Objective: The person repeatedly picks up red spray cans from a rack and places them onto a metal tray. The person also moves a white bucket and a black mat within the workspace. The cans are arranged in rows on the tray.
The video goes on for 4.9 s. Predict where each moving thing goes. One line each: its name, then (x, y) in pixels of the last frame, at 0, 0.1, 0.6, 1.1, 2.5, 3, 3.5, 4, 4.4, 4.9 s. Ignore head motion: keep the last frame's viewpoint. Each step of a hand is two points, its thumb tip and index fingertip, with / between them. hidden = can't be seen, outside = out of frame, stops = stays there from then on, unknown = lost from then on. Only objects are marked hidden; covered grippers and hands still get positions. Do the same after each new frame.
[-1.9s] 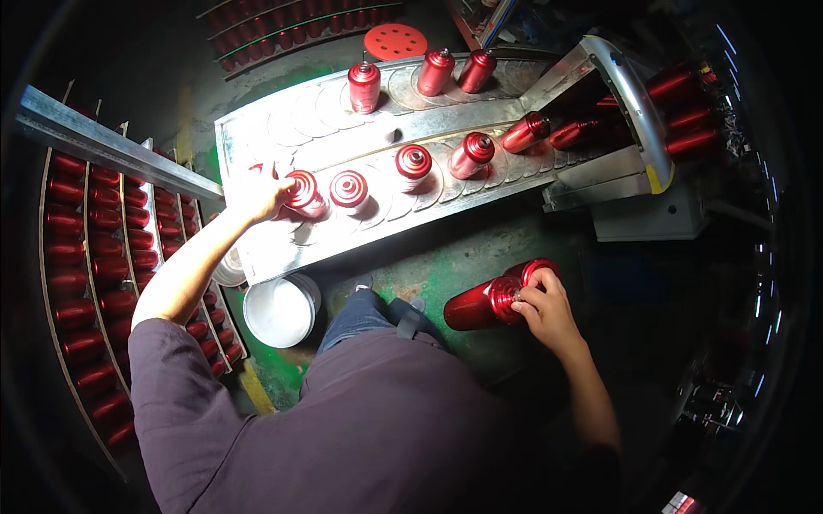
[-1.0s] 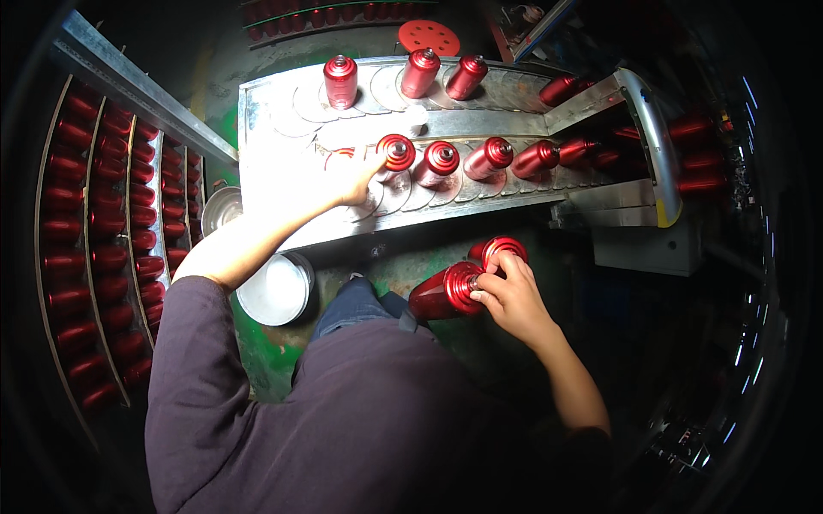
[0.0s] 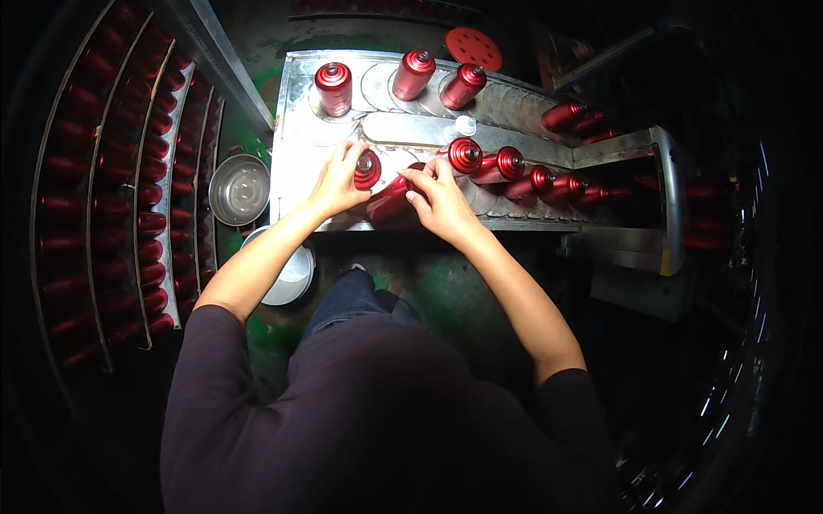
red metallic bottle: (364, 170) (370, 159) (407, 177) (414, 187) hidden hidden hidden hidden hidden hidden
red metallic bottle: (393, 198) (401, 187) (460, 172) (466, 199) hidden hidden hidden hidden hidden hidden
red metallic bottle: (419, 176) (423, 167) (513, 177) (513, 177) hidden hidden hidden hidden hidden hidden
large black board: hidden hidden hidden hidden (43, 222) (33, 218) (28, 233) (32, 247) (97, 433) outside
left hand: (368, 191)/(367, 145) (372, 181)/(369, 137) (392, 204)/(372, 157) (158, 405)/(162, 401) (25, 366)/(31, 367) unknown
right hand: (410, 198)/(402, 171) (410, 188)/(402, 166) (450, 184)/(446, 171) (416, 280)/(409, 270) (28, 136)/(32, 136) unknown

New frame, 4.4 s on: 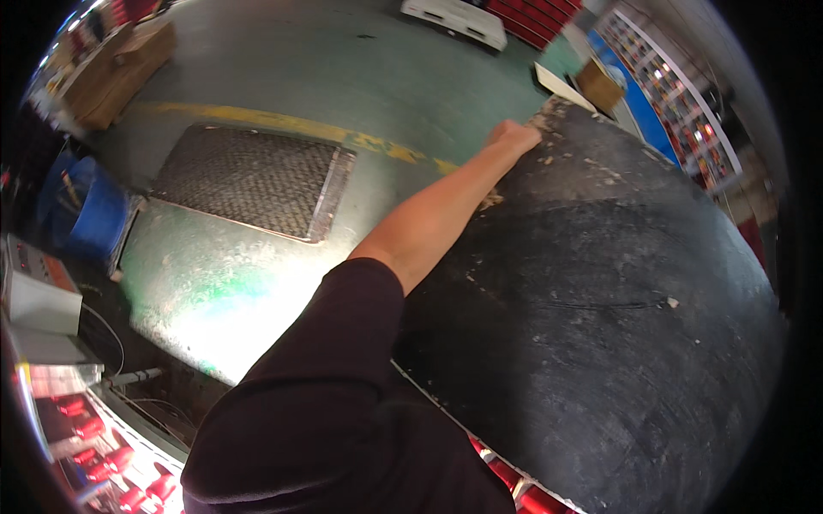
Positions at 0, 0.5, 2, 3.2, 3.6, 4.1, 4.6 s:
large black board: (592, 321) (381, 127) (261, 229) (234, 211) stops
left hand: (532, 140)/(518, 144) (261, 116)/(259, 124) (312, 234)/(325, 240) (290, 137)/(293, 135) (264, 149)/(265, 148) (253, 155)/(254, 156) (246, 160)/(247, 157)
right hand: outside (462, 115)/(467, 121) (243, 133)/(244, 136) (256, 82)/(255, 85) (232, 103)/(229, 104) (200, 144)/(194, 146) (193, 164)/(191, 166)

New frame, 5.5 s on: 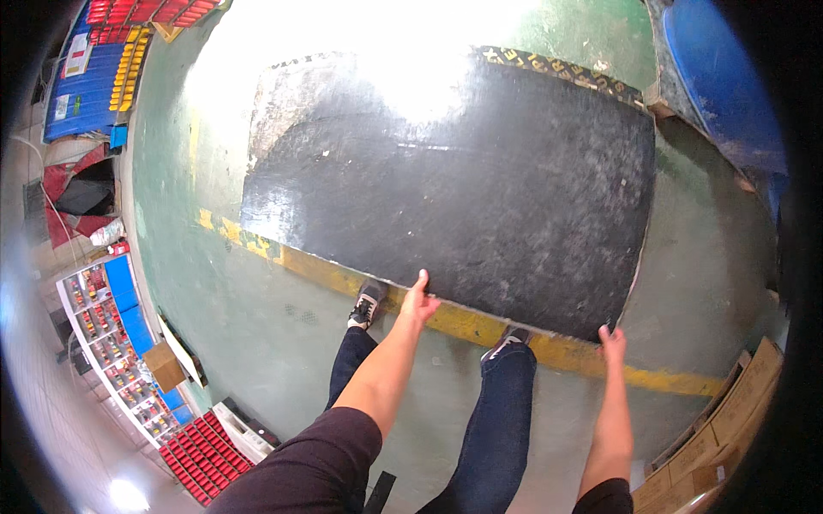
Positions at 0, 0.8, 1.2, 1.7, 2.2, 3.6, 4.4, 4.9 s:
large black board: (450, 186) (422, 173) (434, 189) (426, 180) (412, 136) stops
left hand: (425, 270)/(434, 276) (395, 284)/(393, 296) (408, 254)/(411, 269) (382, 256)/(399, 267) (378, 307)/(377, 313) (77, 283)/(83, 282) (84, 225)/(86, 229) unknown
right hand: (602, 326)/(605, 328) (589, 246)/(593, 252) (589, 281)/(591, 284) (574, 288)/(579, 288) (556, 330)/(573, 317) (236, 330)/(249, 329) (115, 156)/(123, 151) (134, 43)/(132, 46)

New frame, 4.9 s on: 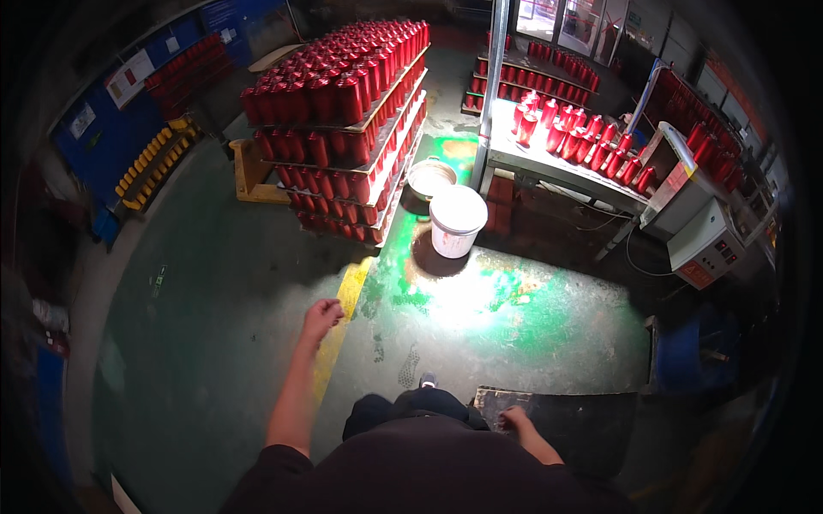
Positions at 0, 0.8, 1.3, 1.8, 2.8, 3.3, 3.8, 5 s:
red metallic bottle: (347, 100) (334, 62) (339, 53) (421, 98) (451, 93) (489, 67) (602, 93) (584, 100)
red metallic bottle: hidden (348, 66) (345, 65) (453, 116) (481, 102) (515, 83) (621, 112) (603, 127)
left hand: (337, 305)/(337, 303) (354, 89)/(321, 82) (341, 91)/(314, 81) (411, 126)/(411, 137) (433, 119)/(442, 129) (473, 102)/(470, 107) (579, 113)/(568, 114) (577, 115)/(561, 115)
right hand: (496, 414)/(496, 416) (363, 90)/(380, 70) (336, 83)/(355, 66) (454, 118)/(446, 129) (483, 109)/(472, 114) (514, 97)/(514, 99) (620, 126)/(620, 124) (597, 132)/(607, 132)

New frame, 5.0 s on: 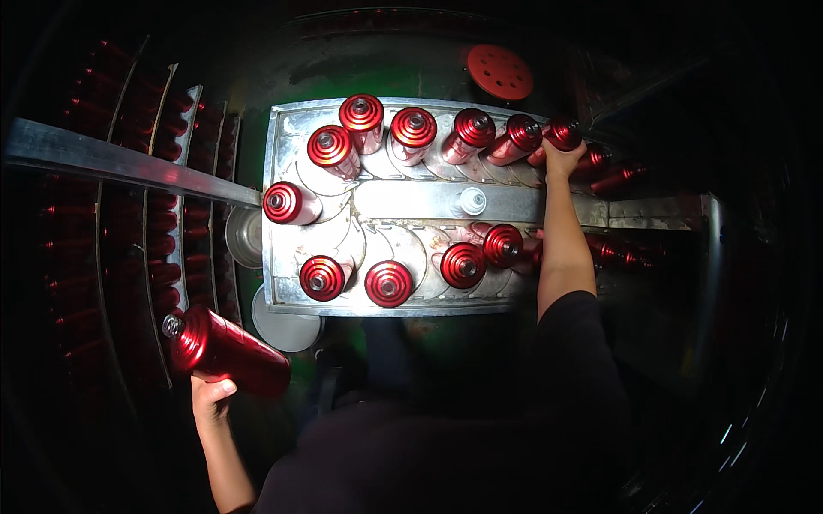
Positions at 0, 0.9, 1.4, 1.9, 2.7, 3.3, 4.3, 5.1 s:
red metallic bottle: (229, 352) (134, 472) (227, 401) (325, 339) (314, 424) hidden hidden hidden
red metallic bottle: (554, 141) (413, 210) (413, 210) (413, 210) hidden hidden hidden hidden
red metallic bottle: hidden hidden hidden hidden hidden (60, 442) (64, 435) (133, 391)
red metallic bottle: hidden hidden hidden hidden hidden (51, 399) (77, 379) (198, 410)
left hand: (230, 386)/(218, 333) (305, 405)/(290, 342) (345, 336)/(320, 297) (399, 307)/(371, 271) (160, 390)/(154, 377) (70, 415)/(62, 412) (84, 420)/(71, 406) (152, 354)/(165, 362)
right hand: (542, 135)/(578, 135) (328, 331)/(317, 296) (385, 300)/(376, 288) (435, 301)/(431, 279) (223, 388)/(204, 369) (67, 403)/(50, 402) (84, 386)/(75, 361) (206, 401)/(198, 390)

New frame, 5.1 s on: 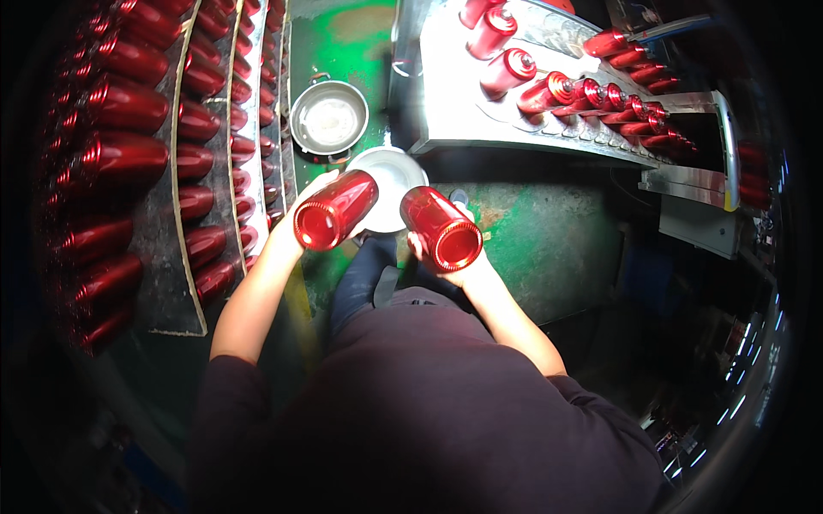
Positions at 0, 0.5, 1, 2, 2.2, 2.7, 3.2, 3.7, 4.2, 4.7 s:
red metallic bottle: (336, 211) (675, 38) outside (583, 84) stops
red metallic bottle: (440, 227) (659, 102) outside (520, 18) stops
red metallic bottle: (124, 129) (124, 129) (124, 129) (124, 129) (124, 129) (125, 121) (133, 120) (150, 145) (423, 214) (647, 50)
red metallic bottle: (128, 72) (128, 72) (128, 72) (128, 72) (128, 72) (141, 74) (147, 71) (150, 82) (456, 96) (670, 79)
red metallic bottle: hidden hidden hidden hidden (55, 272) (63, 284) (67, 262) (105, 275) (109, 238) (300, 171)
red metallic bottle: hidden hidden hidden hidden (72, 332) (80, 339) (78, 313) (97, 326) (108, 291) (287, 244)
left hand: (334, 173)/(357, 183) (602, 60)/outside (542, 6)/outside (508, 116)/(496, 90) (233, 190)/(210, 175) (71, 284)/(38, 278) (76, 257)/(47, 243) (68, 237)/(60, 224) (76, 262)/(67, 256) (149, 204)/(137, 174)
right hand: (459, 204)/(424, 207) (671, 118)/(627, 84) outside (572, 17)/(567, 1) (579, 26)/outside (94, 155)/(45, 185) (99, 152)/(83, 146) (98, 166)/(89, 164) (576, 233)/(565, 178) (708, 54)/(706, 55)

